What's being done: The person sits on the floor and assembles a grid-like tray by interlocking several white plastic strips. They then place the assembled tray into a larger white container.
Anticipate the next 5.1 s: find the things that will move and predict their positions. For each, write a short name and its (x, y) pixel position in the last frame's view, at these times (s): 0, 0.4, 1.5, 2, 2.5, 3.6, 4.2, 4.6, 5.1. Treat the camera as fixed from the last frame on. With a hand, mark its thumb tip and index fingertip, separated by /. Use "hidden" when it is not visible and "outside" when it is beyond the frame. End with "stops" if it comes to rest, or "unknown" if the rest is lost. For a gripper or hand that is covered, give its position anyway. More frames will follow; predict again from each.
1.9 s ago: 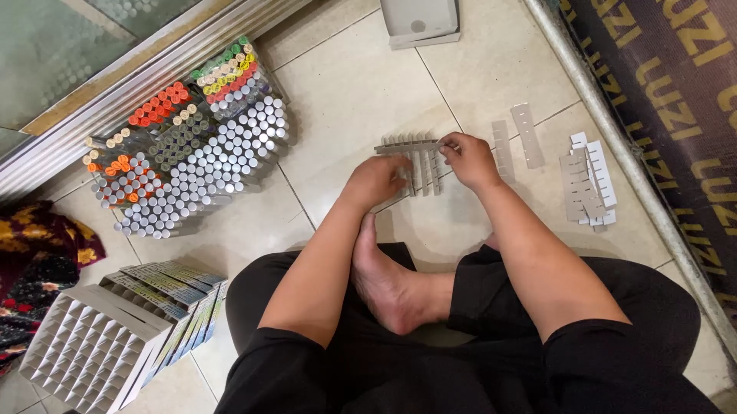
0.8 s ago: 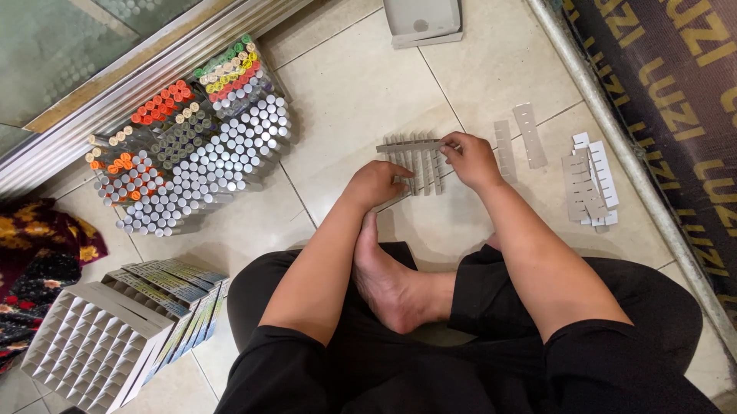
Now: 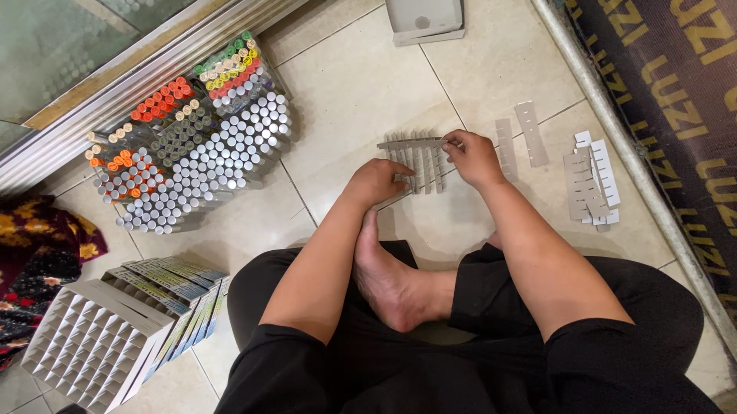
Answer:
left hand: (406, 185)/(412, 175) (407, 184)/(412, 174) (407, 186)/(413, 174) (405, 183)/(414, 172) (381, 156)/(377, 150) (407, 173)/(377, 163) stops

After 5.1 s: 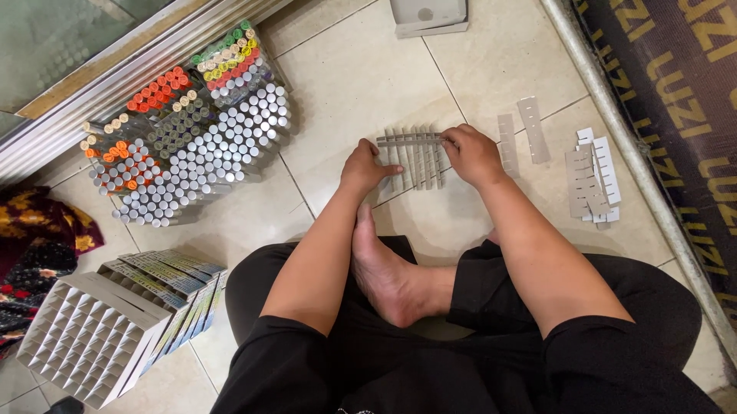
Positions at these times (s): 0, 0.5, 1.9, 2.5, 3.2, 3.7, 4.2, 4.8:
left hand: (403, 170)/(376, 157) (403, 170)/(376, 157) (383, 143)/(375, 149) (405, 170)/(412, 159) (404, 172)/(411, 166) stops

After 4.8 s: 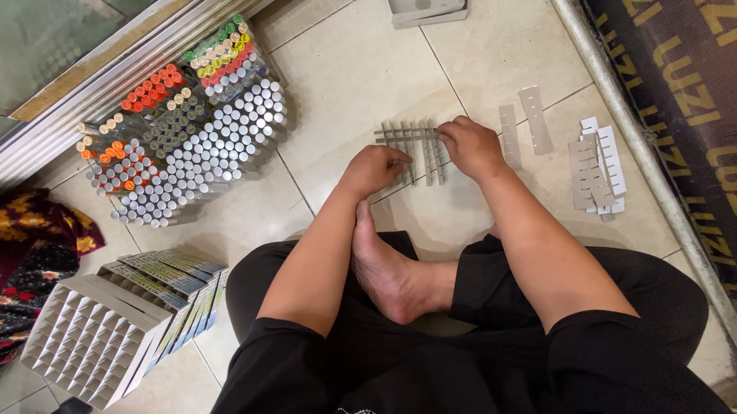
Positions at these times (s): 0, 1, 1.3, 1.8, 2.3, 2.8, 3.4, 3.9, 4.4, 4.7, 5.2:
left hand: (401, 166)/(410, 162) (402, 167)/(412, 161) (403, 161)/(411, 155) (381, 137)/(378, 131) (402, 164)/(410, 156) (403, 167)/(411, 158) (397, 152)/(404, 148) (383, 140)/(382, 138) (383, 143)/(378, 139) (404, 162)/(407, 158) (412, 174)/(415, 164)
right hand: (443, 137)/(441, 135) (443, 141)/(442, 135) (443, 141)/(442, 136) (444, 137)/(444, 129) (419, 154)/(416, 150) (422, 154)/(417, 150) (431, 144)/(427, 139) (438, 134)/(433, 129) stops

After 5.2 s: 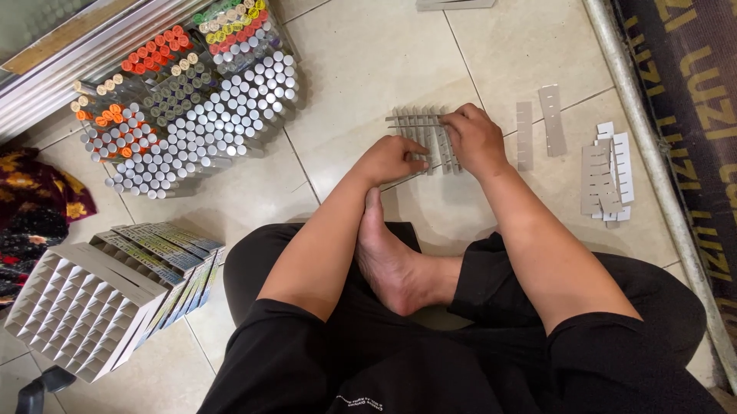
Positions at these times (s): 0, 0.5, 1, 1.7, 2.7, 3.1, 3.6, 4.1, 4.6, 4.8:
left hand: (424, 166)/(428, 155) (426, 163)/(427, 155) (420, 149)/(421, 146) (401, 129)/(390, 131) (418, 151)/(388, 136) (414, 151)/(386, 136) stops
right hand: (450, 127)/(445, 124) (453, 125)/(445, 120) (447, 127)/(441, 123) (434, 136)/(427, 126) (435, 128)/(430, 126) stops

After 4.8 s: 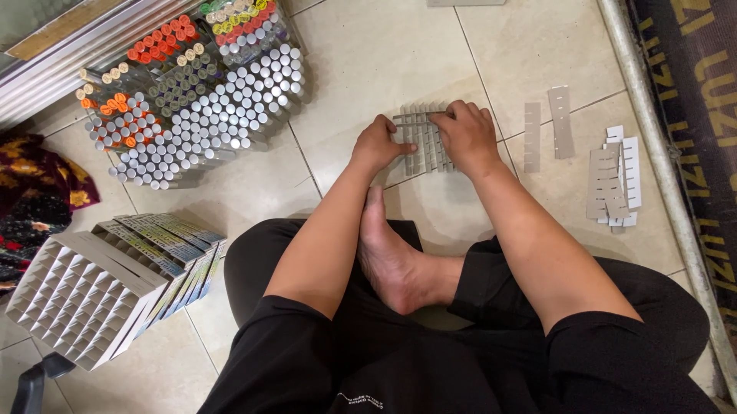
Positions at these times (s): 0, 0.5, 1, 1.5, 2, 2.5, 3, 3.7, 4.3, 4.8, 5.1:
slotted grey-white strip: (532, 137) (532, 137) (532, 137) (532, 137) (532, 137) (536, 147) (513, 118) (440, 121) (445, 123) (441, 126) (440, 128)
left hand: (417, 149)/(394, 135) (416, 147)/(392, 131) (413, 142)/(391, 131) (410, 138)/(391, 130) (408, 137)/(390, 129) (404, 137)/(383, 130) (395, 119)/(385, 120) (411, 123)/(407, 117) (402, 128)/(401, 123) (401, 137)/(396, 128) (402, 141)/(393, 131)
right hand: (443, 125)/(434, 122) (443, 124)/(437, 123) (448, 126)/(441, 125) (485, 116)/(479, 113) (554, 127)/(554, 128) (528, 156)/(541, 159) (520, 128)/(527, 118) (478, 128)/(476, 118) (476, 128)/(473, 120) (473, 131)/(471, 124) (473, 132)/(470, 126)

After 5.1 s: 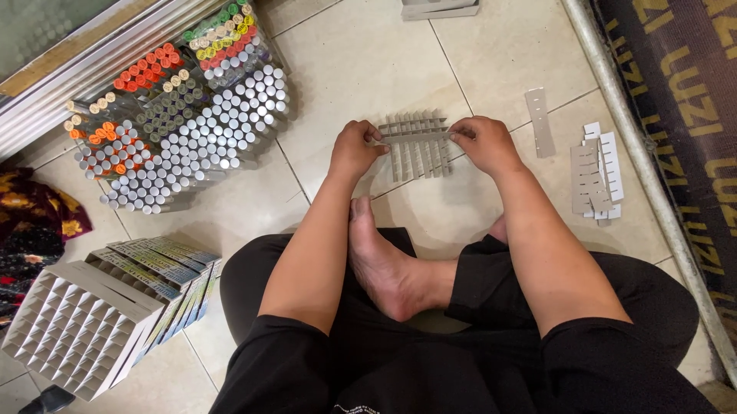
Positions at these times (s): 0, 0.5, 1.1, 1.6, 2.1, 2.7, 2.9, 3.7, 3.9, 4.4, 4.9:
right hand: (455, 137)/(452, 131) (454, 138)/(450, 132) (453, 138)/(449, 133) (452, 140)/(449, 135) (450, 140)/(448, 133) (452, 138)/(449, 134) (451, 138)/(448, 134) (449, 139)/(447, 135) (451, 137)/(450, 133) (539, 145)/(551, 139) (542, 129)/(552, 119)

